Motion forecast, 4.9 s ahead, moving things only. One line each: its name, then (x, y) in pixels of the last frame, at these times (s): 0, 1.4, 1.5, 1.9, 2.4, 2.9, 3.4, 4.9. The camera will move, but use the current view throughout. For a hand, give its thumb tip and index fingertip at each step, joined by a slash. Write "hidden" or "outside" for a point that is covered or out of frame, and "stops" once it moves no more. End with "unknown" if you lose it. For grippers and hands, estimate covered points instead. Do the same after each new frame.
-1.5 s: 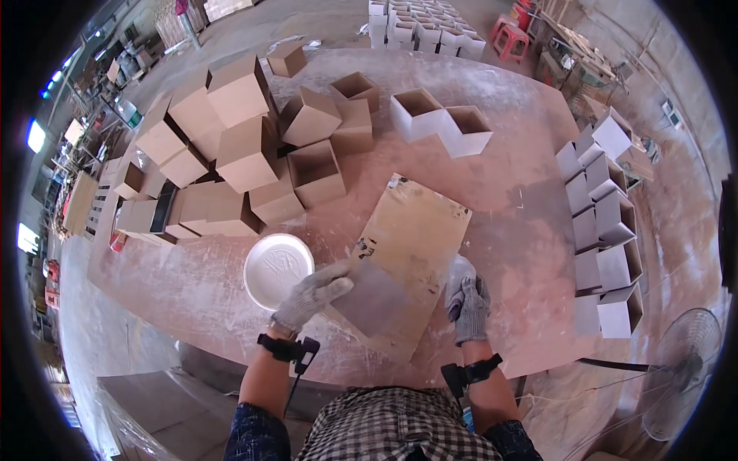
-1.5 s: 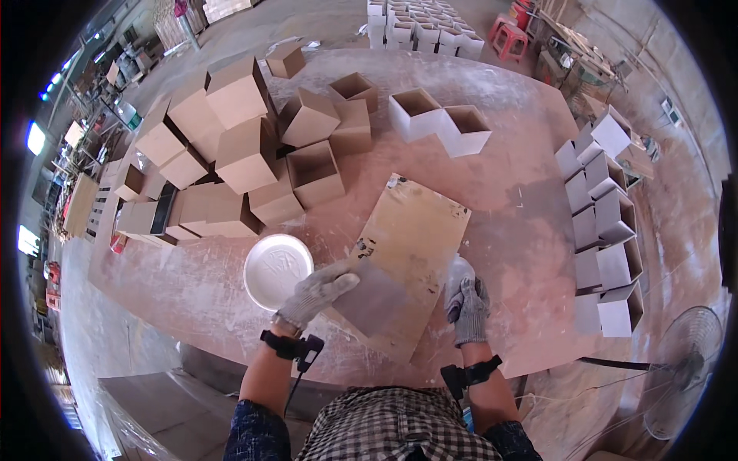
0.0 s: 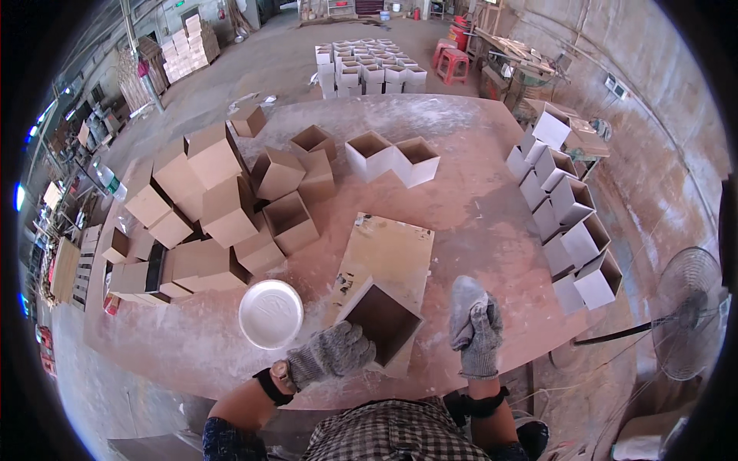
white-coated open wooden box: (379, 322) (564, 150) (568, 150) (568, 152) stops
grey flexible putty scraper: (465, 302) hidden hidden hidden hidden hidden (572, 331) (501, 319)
left hand: (351, 358)/(369, 346) (565, 162)/(561, 151) (571, 161)/(566, 151) (572, 160)/(566, 151) (577, 158)/(574, 151) (527, 181)/(527, 174) (481, 268)/(477, 260) (370, 312)/(368, 302)
right hand: (478, 306)/(476, 293) (606, 366)/(600, 361) (605, 368)/(600, 364) (598, 367)/(591, 366) (587, 364)/(579, 362) (591, 349)/(585, 344) (578, 332)/(575, 326) (512, 313)/(505, 305)

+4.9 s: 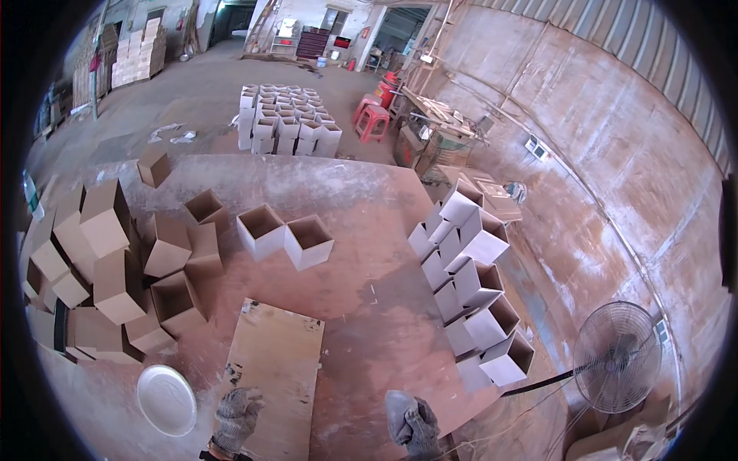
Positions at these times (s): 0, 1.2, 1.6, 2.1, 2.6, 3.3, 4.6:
stack of three white open boxes: (444, 218) (444, 218) (446, 218) (442, 218) (442, 215) (468, 208) (468, 208)
left hand: (262, 406)/(258, 397) (413, 236)/(414, 229) (415, 234)/(416, 229) (414, 232)/(416, 227) (410, 231)/(409, 227) (445, 258)/(449, 243) (466, 302)/(472, 293)
right hand: (410, 407)/(402, 397) (556, 388)/(555, 386) (548, 381)/(547, 382) (536, 368)/(536, 369) (534, 368)/(533, 370) (538, 375)/(536, 376) (546, 399)/(543, 399)

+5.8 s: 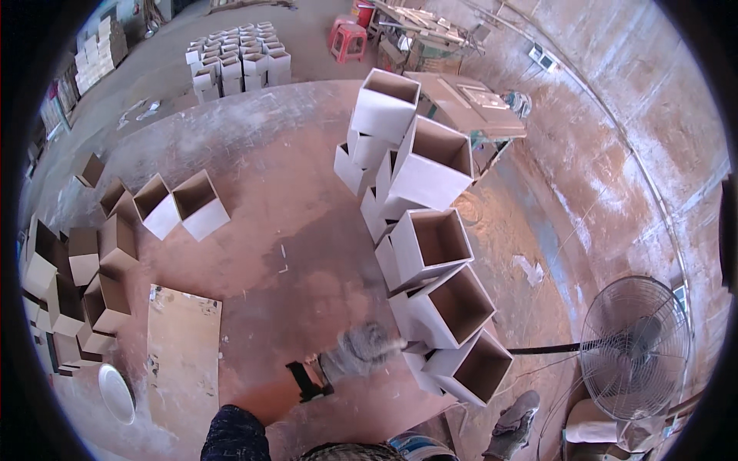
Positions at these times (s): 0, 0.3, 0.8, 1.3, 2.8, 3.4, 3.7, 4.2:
white-coated open wooden box: (432, 163) (432, 163) (438, 159) (428, 157) (415, 161) stops
brown open wooden box: (50, 251) (50, 251) (50, 251) (50, 251) (50, 251) (50, 251) (45, 239) (121, 371)
grey flexible putty scraper: hidden hidden hidden hidden (334, 411) (367, 421) (349, 433) (243, 429)
left hand: (393, 353)/(404, 341) (424, 205)/(441, 179) (410, 165)/(416, 153) (399, 156)/(408, 144) unknown
right hand: (523, 412)/(526, 402) (510, 412)/(522, 400) (514, 415)/(522, 404) (517, 416)/(524, 405) (318, 410)/(318, 379) (379, 435)/(364, 415) (366, 443)/(352, 423) (254, 435)/(250, 406)

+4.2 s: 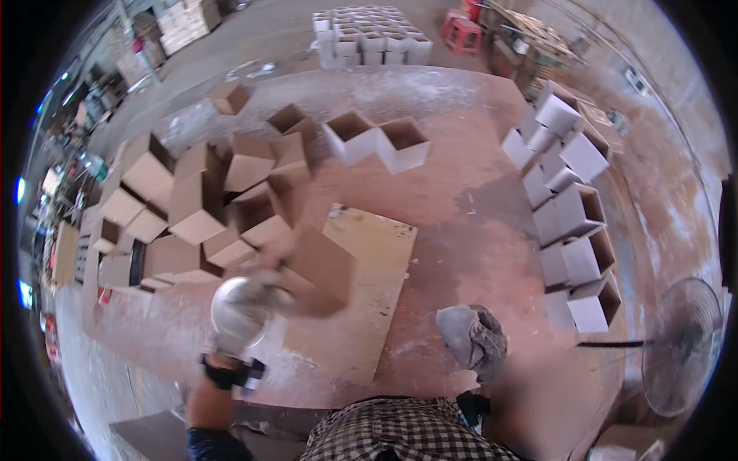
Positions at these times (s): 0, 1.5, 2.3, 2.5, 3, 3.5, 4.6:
brown open wooden box: (314, 272) (365, 348) (375, 348) (366, 343) (366, 345) (373, 343) (372, 343)
grey flexible putty scraper: (455, 330) (362, 334) (362, 313) (347, 348) (368, 347) (389, 316) (363, 361)
left hand: (265, 295)/(275, 280) (372, 368)/(366, 360) (375, 370)/(371, 363) (372, 367)/(369, 357) (368, 371)/(365, 362) (367, 366)/(361, 359) (360, 371)/(357, 366)
right hand: (478, 328)/(464, 308) (371, 331)/(371, 325) (375, 323)/(360, 316) (366, 345)/(350, 341) (389, 350)/(371, 343) (402, 327)/(388, 318) (384, 362)/(370, 356)

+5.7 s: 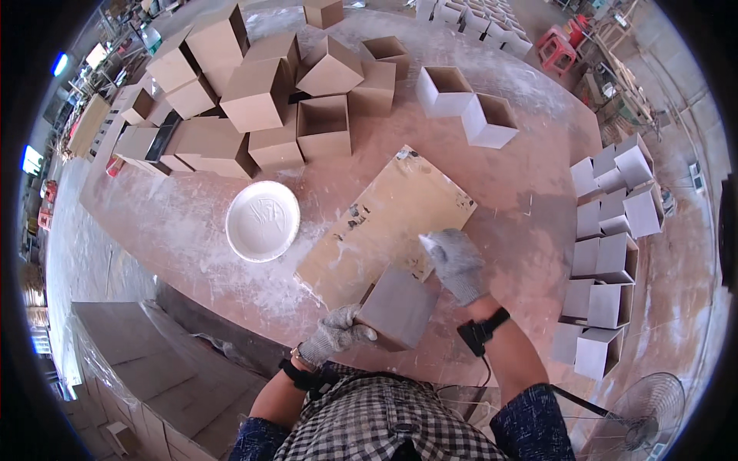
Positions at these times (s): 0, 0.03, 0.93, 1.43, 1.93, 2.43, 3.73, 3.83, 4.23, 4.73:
brown open wooden box: (395, 308) (395, 305) (388, 278) (392, 277) (395, 279) (391, 281) (402, 279) stops
grey flexible putty scraper: (430, 247) (436, 243) (435, 301) (416, 257) (377, 298) (361, 273) (366, 314) (370, 297) (366, 272) (393, 310)
left hand: (374, 336)/(374, 325) (372, 337)/(373, 325) (360, 279)/(362, 264) (370, 309)/(375, 295) (375, 312)/(375, 294) (376, 315)/(375, 296) stops
right hand: (430, 249)/(424, 240) (436, 248)/(431, 239) (444, 305)/(443, 294) (416, 269)/(420, 262) (395, 296)/(392, 282) (380, 278)/(372, 260) (371, 314)/(365, 303) (374, 298)/(377, 291) (370, 280)/(380, 269) (394, 314)/(401, 304)

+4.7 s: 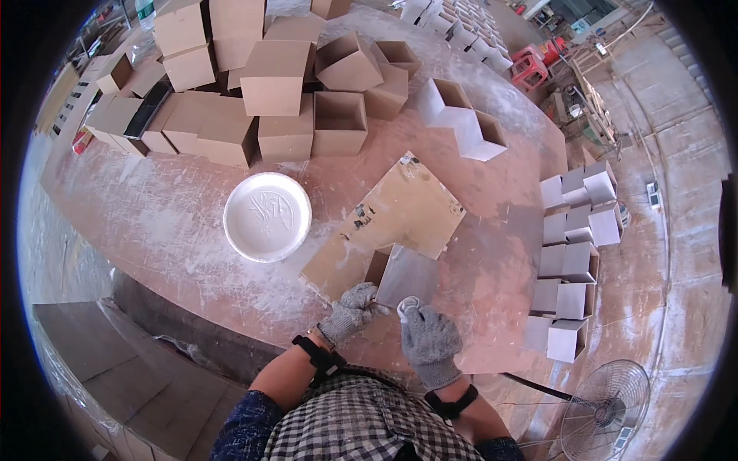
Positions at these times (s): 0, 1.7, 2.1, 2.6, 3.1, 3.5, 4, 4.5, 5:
brown open wooden box: (402, 279) (402, 277) (402, 277) (403, 282) (398, 278) (402, 295) (398, 296) (395, 276) (397, 291)
grey flexible putty scraper: (408, 309) (405, 295) (360, 288) (439, 285) (363, 333) (481, 320) (440, 309) (509, 322) (451, 329)
left hand: (383, 312)/(382, 298) (376, 312)/(383, 295) (376, 316)/(381, 301) (372, 316)/(377, 299) (367, 316)/(372, 298) (363, 326)/(384, 315) (356, 327)/(379, 318) (353, 314)/(378, 303) (396, 281)/(392, 275)
right hand: (409, 312)/(416, 303) (406, 295)/(399, 285) (375, 293)/(369, 280) (445, 280)/(445, 269) (381, 338)/(376, 327) (492, 317)/(491, 308) (455, 319)/(457, 304) (526, 329)/(514, 314) (468, 326)/(468, 316)

